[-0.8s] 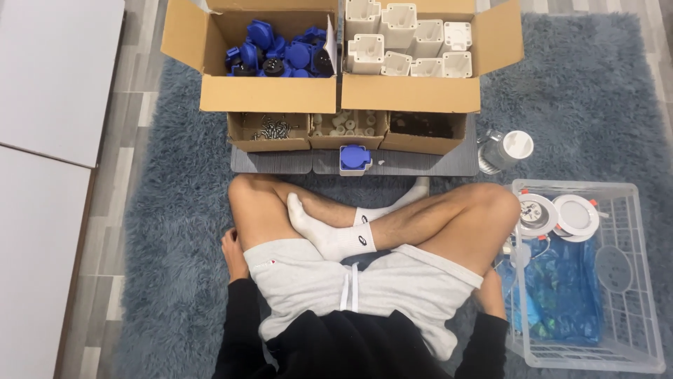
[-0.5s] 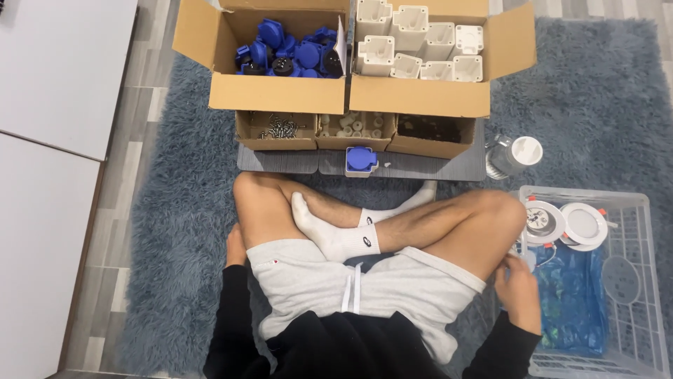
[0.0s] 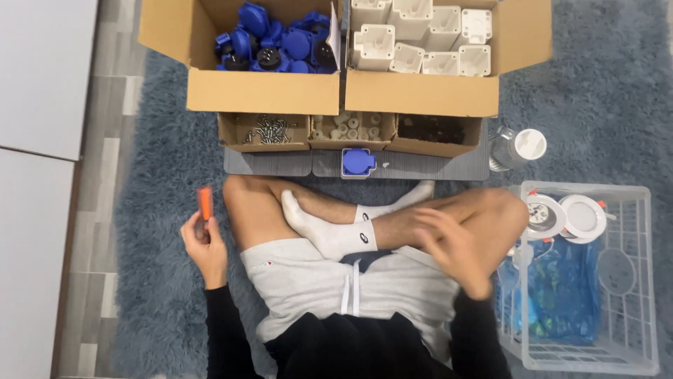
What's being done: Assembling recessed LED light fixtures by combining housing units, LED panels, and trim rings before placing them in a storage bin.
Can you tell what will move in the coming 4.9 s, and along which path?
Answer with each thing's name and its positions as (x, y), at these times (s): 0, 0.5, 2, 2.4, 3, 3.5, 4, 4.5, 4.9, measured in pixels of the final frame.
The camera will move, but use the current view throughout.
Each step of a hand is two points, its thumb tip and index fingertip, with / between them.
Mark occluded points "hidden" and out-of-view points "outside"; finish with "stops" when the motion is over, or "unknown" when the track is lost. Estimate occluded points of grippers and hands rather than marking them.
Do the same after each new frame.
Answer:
orange-handled screwdriver: (206, 211) (329, 212) (334, 124) (343, 124) (349, 123) (359, 119) (360, 124) (374, 133) (388, 147)
small metal screw: hidden hidden hidden (270, 117) (272, 116) (276, 112) (277, 119) (288, 126) (302, 149)
left hand: (213, 221)/(202, 214) (334, 216)/(333, 212) (280, 173)/(274, 165) (270, 123)/(265, 110) (273, 118)/(273, 110) (268, 114)/(272, 110) (279, 119)/(272, 120) (283, 129)/(286, 126) (300, 152)/(300, 148)
right hand: (418, 232)/(416, 216) (339, 225)/(341, 203) (352, 128)/(367, 116) (372, 128)/(389, 119) (383, 128)/(400, 117) (395, 121)/(412, 114) (396, 124)/(413, 115) (412, 134)/(431, 124) (427, 150)/(448, 133)

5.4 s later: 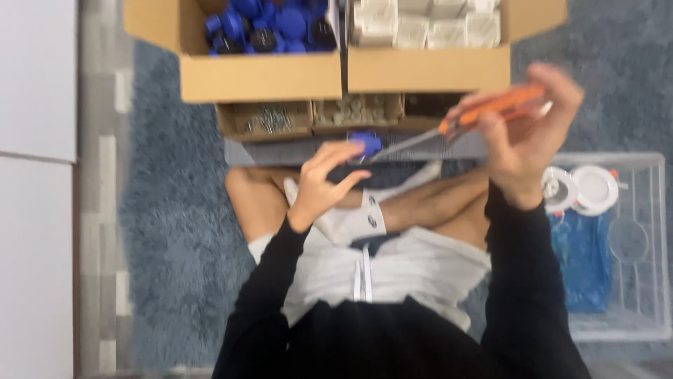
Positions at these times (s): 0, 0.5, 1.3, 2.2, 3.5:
orange-handled screwdriver: (454, 125) (427, 92) (410, 92) stops
small metal screw: (369, 160) (378, 131) hidden hidden hidden
left hand: (367, 176)/(361, 153) (380, 157)/(369, 145) stops
right hand: (477, 114)/(533, 72) (437, 84)/(468, 40) (383, 90)/(416, 32) (381, 82)/(406, 42) (390, 95)/(403, 45)

